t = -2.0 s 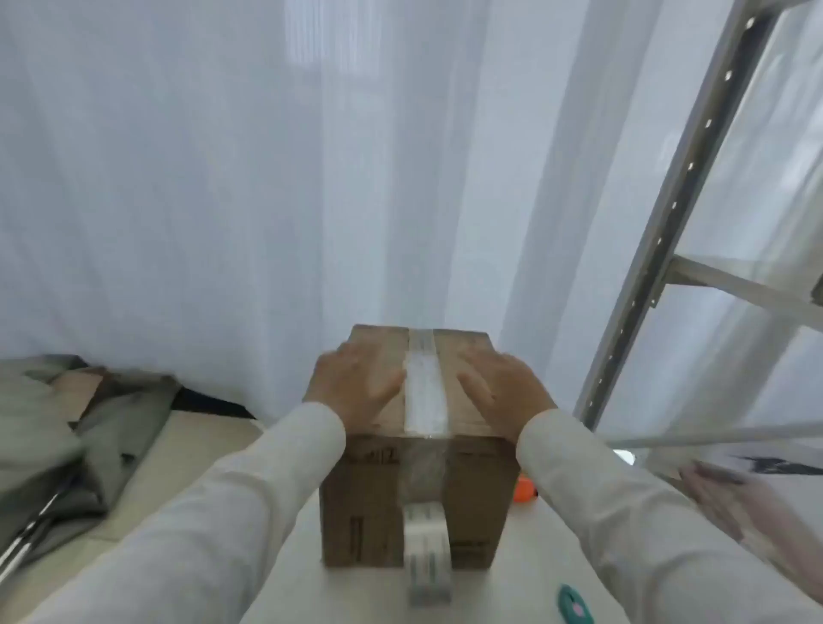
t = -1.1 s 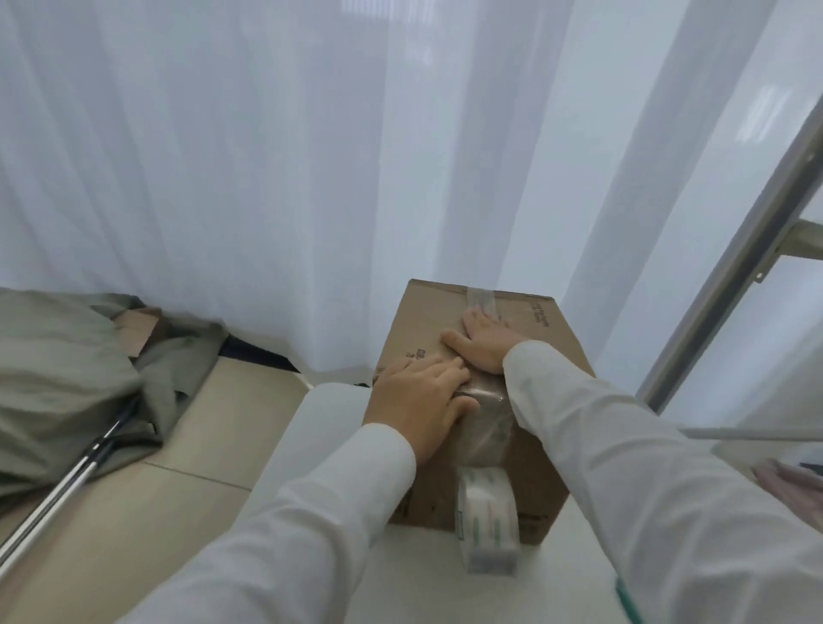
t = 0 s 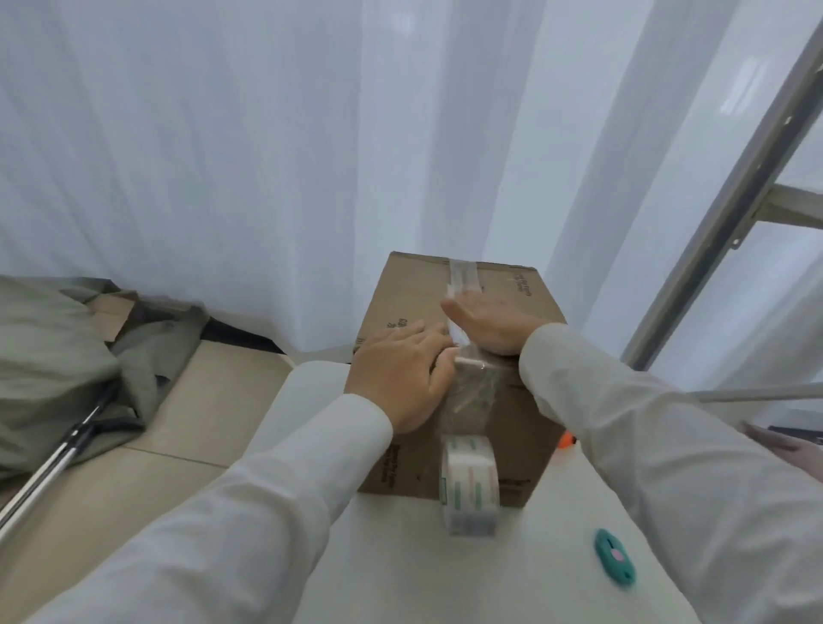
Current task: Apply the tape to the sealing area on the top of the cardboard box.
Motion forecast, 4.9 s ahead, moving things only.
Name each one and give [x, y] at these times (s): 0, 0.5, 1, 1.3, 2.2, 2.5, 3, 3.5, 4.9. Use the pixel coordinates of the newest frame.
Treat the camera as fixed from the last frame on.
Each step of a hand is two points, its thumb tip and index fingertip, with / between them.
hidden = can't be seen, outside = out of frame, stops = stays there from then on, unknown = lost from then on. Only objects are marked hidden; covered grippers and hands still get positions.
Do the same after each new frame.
left hand: [452, 346]/[457, 332] [436, 336]/[449, 333] [476, 375]/[458, 405] [472, 367]/[469, 391] [478, 419]/[443, 445] [483, 446]/[464, 463] [479, 436]/[462, 458] stops
right hand: [440, 298]/[447, 301] [445, 426]/[464, 325] [446, 420]/[465, 322] [446, 413]/[465, 324] [466, 374]/[466, 328] [459, 393]/[462, 328] [456, 399]/[462, 339] [455, 394]/[459, 337] [474, 407]/[461, 334]

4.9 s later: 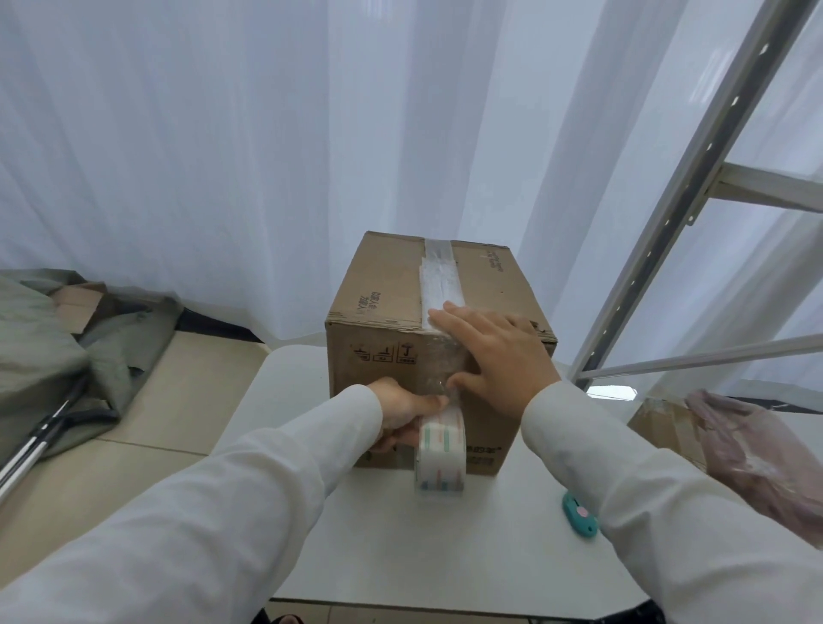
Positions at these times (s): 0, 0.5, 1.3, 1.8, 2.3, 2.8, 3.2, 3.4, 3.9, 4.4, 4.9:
left hand: [450, 397]/[430, 422] [445, 393]/[426, 421] [439, 389]/[411, 416] [455, 357]/[449, 284] [439, 353]/[446, 291] [440, 358]/[443, 292] [435, 364]/[441, 293] [440, 371]/[440, 293] [437, 368]/[436, 297] [448, 368]/[438, 308] [446, 358]/[404, 384]
right hand: [443, 376]/[429, 307] [434, 371]/[430, 307] [410, 357]/[429, 319] [448, 370]/[447, 314] [436, 370]/[441, 312] [436, 369]/[440, 310] [435, 374]/[440, 309] [434, 380]/[443, 311] [436, 374]/[444, 307] [459, 363]/[458, 306] [548, 479]/[558, 451]

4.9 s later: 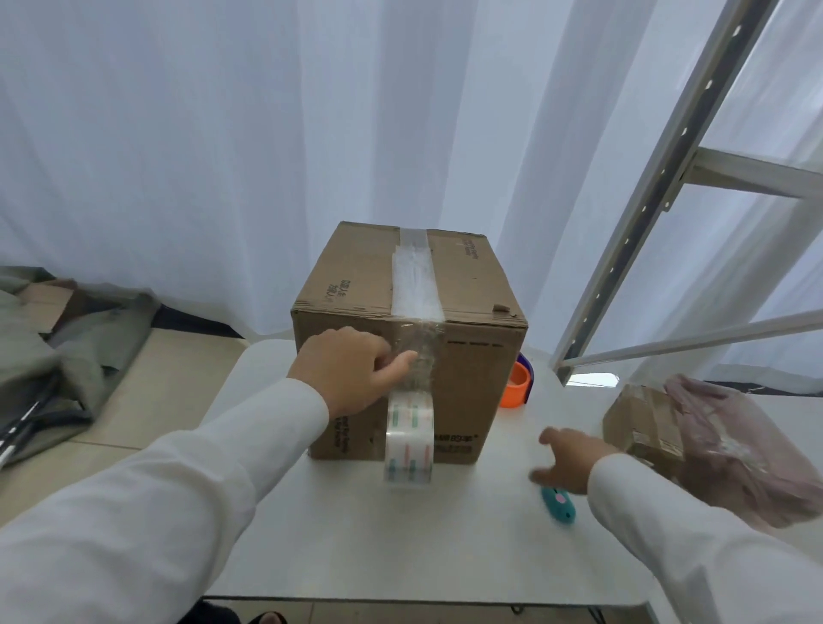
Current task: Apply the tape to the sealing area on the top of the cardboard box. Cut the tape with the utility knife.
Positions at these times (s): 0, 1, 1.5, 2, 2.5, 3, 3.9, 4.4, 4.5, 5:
clear tape roll: [409, 439] [408, 449] [404, 451] [407, 454] [406, 454] [406, 453] [405, 454] [408, 459] stops
teal utility knife: [557, 502] [494, 410] [444, 382] [408, 388] [394, 384] [408, 380] [402, 374] [417, 381] [415, 383] [384, 388]
left hand: [417, 349]/[374, 376] [427, 413]/[417, 431] [424, 409]/[414, 435] [420, 412]/[415, 436] [417, 417]/[414, 436] [422, 410]/[413, 433] [419, 412]/[414, 432] [422, 408]/[416, 439] [422, 407]/[417, 438] [414, 421]/[420, 439]
right hand: [525, 468]/[536, 439] [472, 433]/[469, 404] [431, 389]/[422, 378] [397, 384]/[415, 387] [392, 378]/[409, 374] [410, 375]/[423, 371] [386, 382]/[389, 381] [399, 385]/[405, 397] [398, 387]/[402, 396] [406, 383]/[406, 383]

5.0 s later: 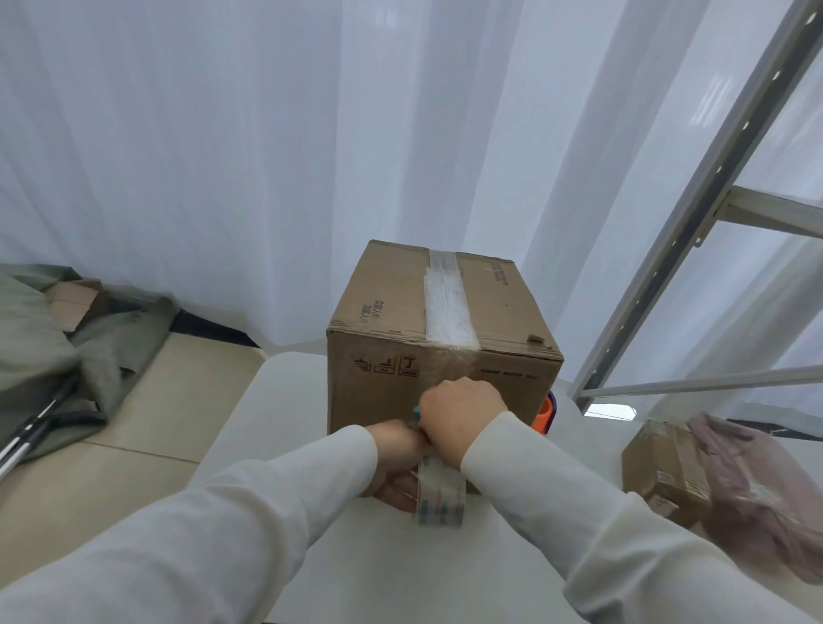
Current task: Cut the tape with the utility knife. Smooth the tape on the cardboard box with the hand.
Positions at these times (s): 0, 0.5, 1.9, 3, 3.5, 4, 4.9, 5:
clear tape roll: [441, 489] [437, 485] [476, 513] [501, 488] [527, 487] [577, 498] [570, 495] [570, 495]
teal utility knife: [418, 414] [443, 411] hidden [501, 523] stops
left hand: [441, 449]/[447, 468] [451, 437]/[446, 463] [477, 515]/[485, 505] [485, 457]/[502, 468] [484, 480]/[518, 497] [463, 438]/[474, 446] [405, 345]/[406, 335] [405, 346]/[405, 336]
right hand: [434, 409]/[433, 409] [455, 410]/[451, 393] [495, 463]/[494, 529] [506, 457]/[511, 468] [537, 413]/[517, 471] [542, 476]/[565, 485] [430, 462]/[442, 393] [436, 484]/[442, 416]

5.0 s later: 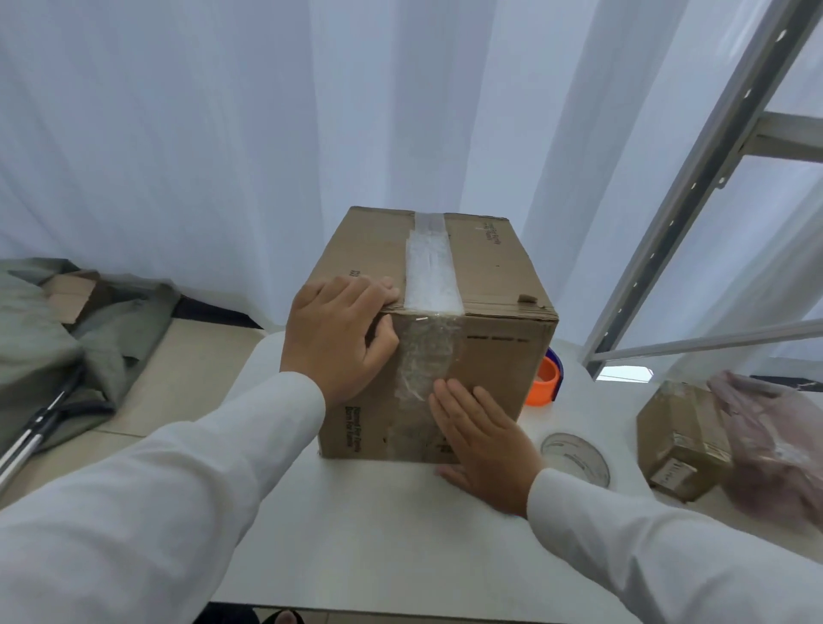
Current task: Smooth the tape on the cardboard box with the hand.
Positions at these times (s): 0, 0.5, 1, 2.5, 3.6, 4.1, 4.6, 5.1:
left hand: [386, 318]/[389, 307] [382, 319]/[387, 308] [381, 320]/[388, 307] [409, 400]/[397, 295] [407, 317]/[405, 316] [401, 315]/[407, 317] [410, 323]/[404, 318] [424, 317]/[401, 322]
right hand: [434, 460]/[438, 390] [418, 421]/[403, 354] [409, 497]/[405, 404] [426, 392]/[458, 296] [459, 306]/[455, 308] [401, 260]/[404, 275] [395, 236]/[397, 220] [434, 243]/[431, 237]

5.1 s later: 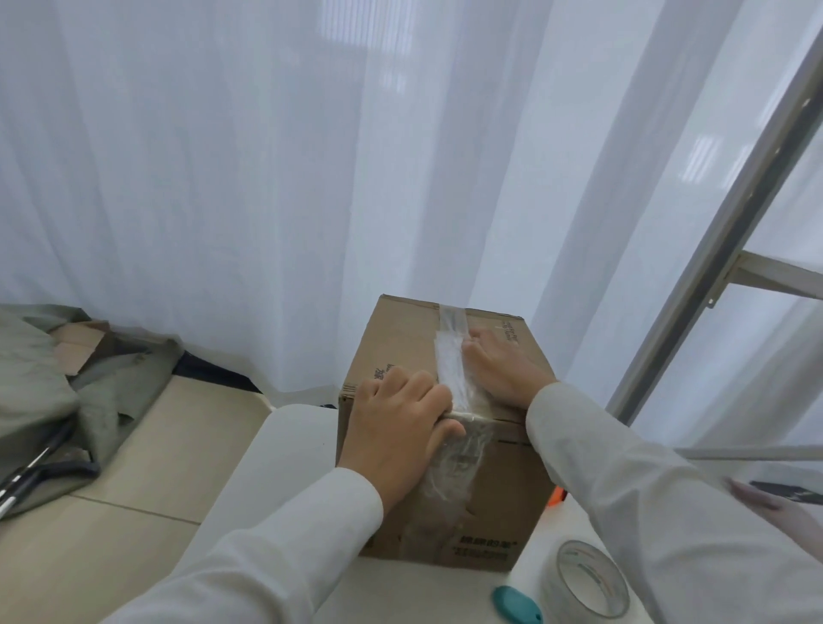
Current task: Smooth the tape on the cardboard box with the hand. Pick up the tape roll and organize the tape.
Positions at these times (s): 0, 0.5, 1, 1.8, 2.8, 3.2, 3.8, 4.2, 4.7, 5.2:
clear tape roll: [585, 585] [585, 585] [582, 584] [658, 472] [617, 456] [619, 469] [614, 490] [611, 504] [644, 511] [580, 556]
left hand: [462, 419]/[437, 420] [460, 425]/[434, 421] [460, 431]/[468, 408] [633, 409]/[650, 435] [626, 451]/[640, 435] [653, 469]/[645, 443] [625, 464]/[643, 484] [620, 475]/[642, 480] [622, 485]/[645, 490] [487, 424]/[489, 403]
right hand: [465, 342]/[459, 333] [519, 394]/[497, 405] outside/[553, 553] [671, 471]/[629, 423] [612, 442]/[622, 422] [623, 470]/[594, 438] [617, 485]/[595, 469] [634, 500]/[601, 477] [669, 482]/[626, 478] [559, 547]/[571, 548]

